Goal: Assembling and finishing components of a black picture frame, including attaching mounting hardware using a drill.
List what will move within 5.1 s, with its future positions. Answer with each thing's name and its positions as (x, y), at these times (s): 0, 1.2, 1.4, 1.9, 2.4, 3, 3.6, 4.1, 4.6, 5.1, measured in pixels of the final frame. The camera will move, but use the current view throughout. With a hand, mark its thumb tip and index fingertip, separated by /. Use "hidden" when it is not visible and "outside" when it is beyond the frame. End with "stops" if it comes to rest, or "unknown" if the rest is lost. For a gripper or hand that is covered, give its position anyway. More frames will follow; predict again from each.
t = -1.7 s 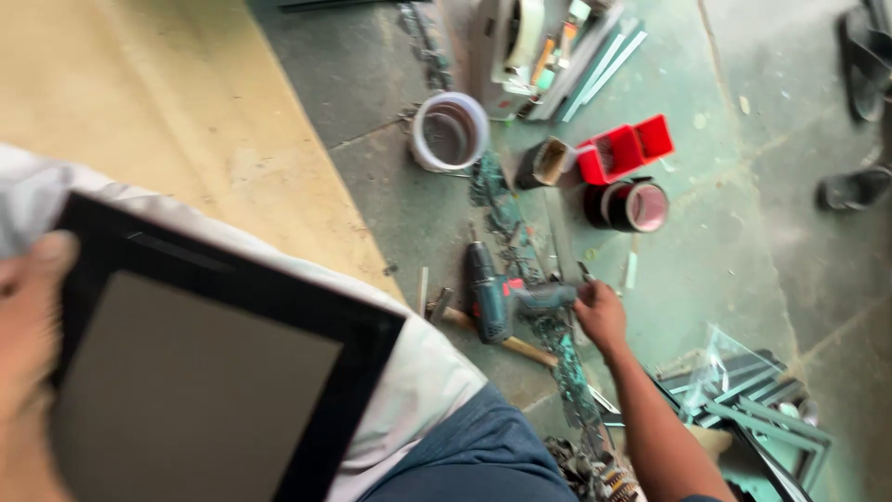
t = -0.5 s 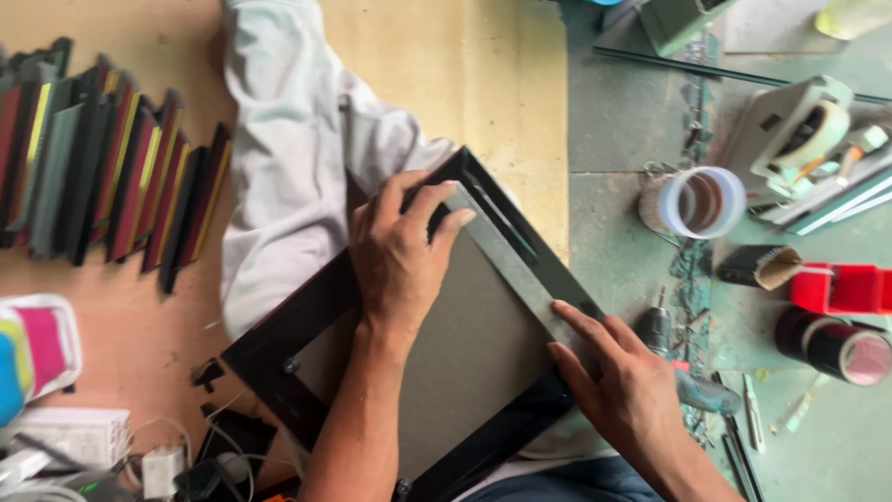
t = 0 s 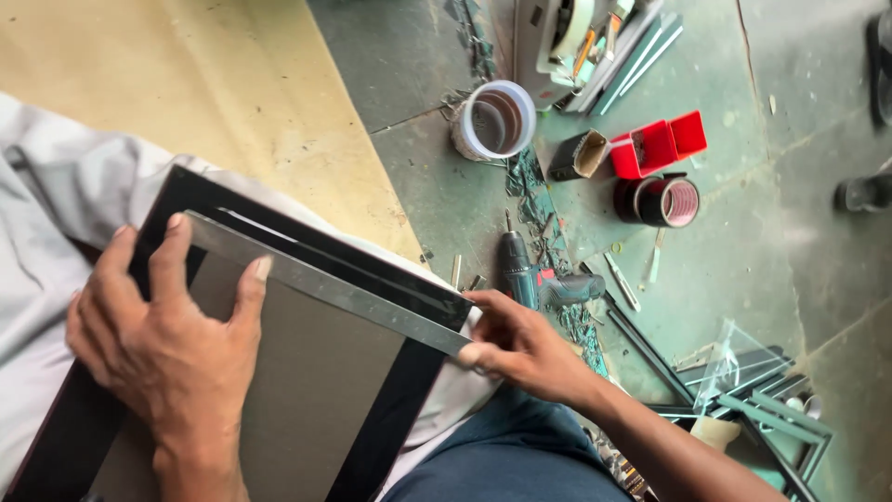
black picture frame: (244, 376) (249, 373) (257, 363) (245, 370) (259, 392) (234, 411) (221, 407) stops
steel ruler: (328, 284) (352, 278) (355, 280) (348, 281) (361, 284) (319, 283) (293, 275) (294, 274) stops
round plastic cup: (493, 123) (494, 140) (491, 87) (470, 53) stops
left hand: (261, 269)/(200, 238) (304, 272)/(173, 212) (303, 274)/(176, 215) (301, 273)/(168, 215) (304, 276)/(158, 221) (302, 273)/(147, 221) (305, 275)/(143, 223) (303, 274)/(146, 221) stops
right hand: (467, 350)/(465, 298) (493, 185)/(509, 152) (481, 136)/(492, 124) (515, 163)/(522, 162) (512, 157)/(520, 156) (391, 253)/(399, 258) (348, 271)/(346, 263) (348, 268)/(349, 259) (351, 265)/(353, 258) (351, 260)/(355, 255)

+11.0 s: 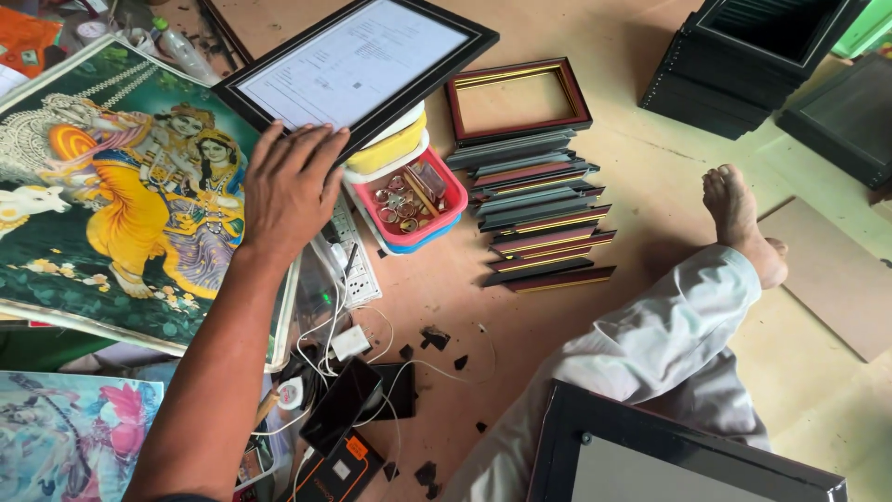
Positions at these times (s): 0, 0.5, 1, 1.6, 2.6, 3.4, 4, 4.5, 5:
black picture frame: (683, 460) (683, 460) (683, 460) (683, 460) (667, 490) (675, 486) (674, 479) (671, 479) (681, 485)
framed certificate: (357, 75) (370, 60) (370, 60) hidden hidden hidden hidden hidden hidden
left hand: (333, 166)/(342, 130) (409, 184)/(415, 179) (414, 200)/(414, 196) outside outside outside outside outside outside

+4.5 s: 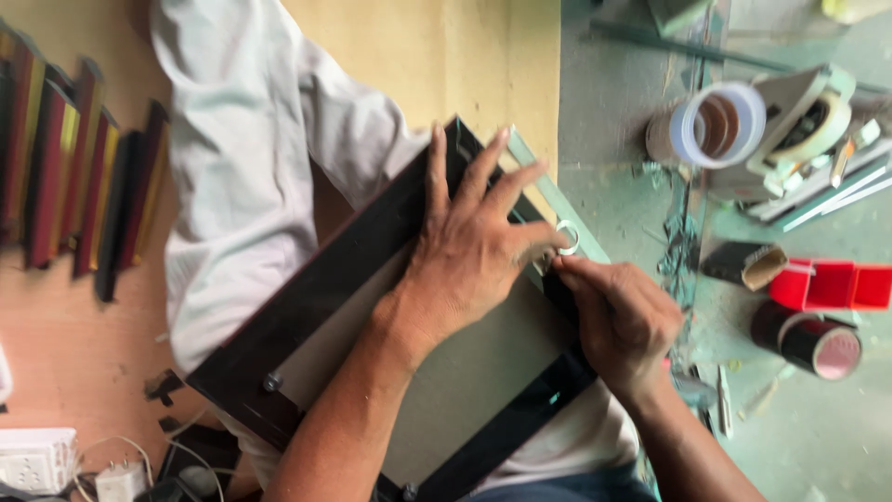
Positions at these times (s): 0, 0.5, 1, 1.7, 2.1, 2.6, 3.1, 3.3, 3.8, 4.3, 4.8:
black picture frame: (411, 328) (421, 326) (424, 325) (411, 343) (402, 345) (397, 332) (400, 309) (408, 323) (413, 341) (414, 322) (436, 296)
wooden-handled hammer: (648, 431) (648, 431) (648, 431) (588, 352) (682, 348) (739, 363) (763, 269) (652, 273) (636, 350) stops
metal ring hanger: (560, 243) (561, 233) (559, 228) (549, 229) (545, 230) (543, 228) (549, 202) (549, 224) (547, 243) (548, 226) (549, 227)
left hand: (536, 255)/(555, 245) (532, 249)/(549, 251) (550, 259)/(553, 257) (539, 261)/(539, 257) (536, 264)/(535, 259) (532, 265)/(531, 263) (523, 249)/(534, 254) (533, 252)/(538, 246) (531, 253)/(553, 245) (529, 246)/(552, 229) (530, 242)/(549, 226)
right hand: (566, 272)/(567, 259) (570, 256)/(579, 237) (633, 274)/(650, 251) (590, 378)/(596, 375) (665, 329)/(667, 328) (725, 375)/(718, 366) (674, 325)/(678, 289) (655, 316)/(669, 291) (653, 297)/(657, 276) (553, 261)/(554, 246) (644, 223)/(646, 225)

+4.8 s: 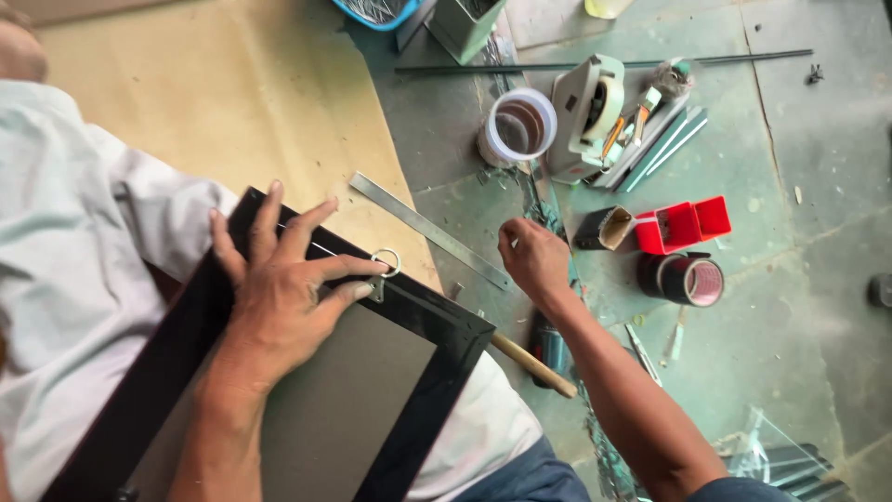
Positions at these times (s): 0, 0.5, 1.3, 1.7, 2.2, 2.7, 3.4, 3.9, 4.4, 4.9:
black picture frame: (279, 383) (324, 321) (332, 313) (307, 340) (281, 392) (279, 390) (277, 388) (279, 393) (280, 386) (273, 382)
wooden-handled hammer: (519, 356) (519, 356) (519, 356) (519, 356) (519, 356) (519, 356) hidden hidden (549, 241) (620, 222)
metal ring hanger: (382, 273) (381, 263) (385, 255) (387, 251) (391, 252) (385, 254) (382, 250) (382, 257) (382, 254) (375, 248)
left hand: (370, 293)/(380, 273) (361, 288)/(375, 262) (365, 277)/(379, 247) (369, 280)/(383, 257) (366, 278)/(374, 254) (376, 273)/(384, 256) (378, 269)/(382, 252) (373, 270)/(384, 256) (374, 273)/(382, 259) (368, 275)/(375, 260)
right hand: (506, 225)/(509, 226) (605, 225)/(606, 212) (593, 225)/(600, 222) (628, 221)/(637, 218) (612, 218)/(610, 213) (433, 278)/(428, 269) (392, 282)/(382, 270) (526, 306)/(515, 286) (545, 289)/(539, 253) (521, 292)/(517, 262)

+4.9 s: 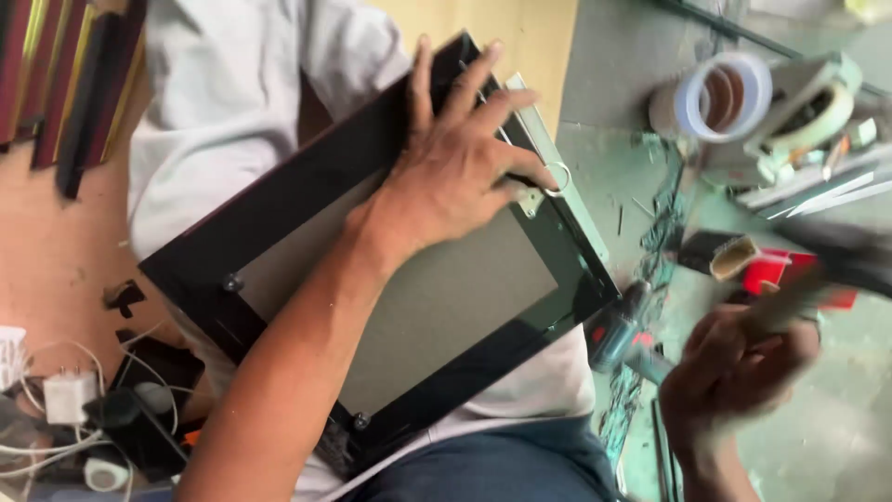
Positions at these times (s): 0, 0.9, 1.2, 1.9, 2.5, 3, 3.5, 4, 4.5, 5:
black picture frame: (382, 265) (392, 282) (380, 280) (375, 270) (371, 274) (379, 267) (439, 271) (445, 269) (465, 280) (448, 270)
cordless drill: (624, 335) (636, 344) (759, 330) (750, 280) (697, 258) (707, 248) (716, 369) (650, 387) (725, 393) (725, 393)
metal ring hanger: (545, 188) (562, 204) (554, 201) (557, 188) (554, 191) (564, 194) (583, 198) (574, 193) (578, 203) (578, 203)
left hand: (520, 211)/(540, 201) (539, 220)/(558, 208) (540, 210)/(557, 200) (537, 185)/(543, 214) (538, 174)/(559, 191) (541, 176)/(562, 195) (550, 212)/(604, 189) (546, 213)/(572, 203) (552, 222)/(584, 169) (550, 225)/(579, 171)
right hand: (649, 305)/(660, 274) (638, 377)/(664, 331) (708, 355)/(720, 344) (755, 342)/(752, 293) (716, 329)/(706, 265) (719, 331)/(714, 240) (675, 382)/(692, 357) (625, 397)/(627, 357) (629, 239)/(641, 238) (689, 215)/(728, 183)

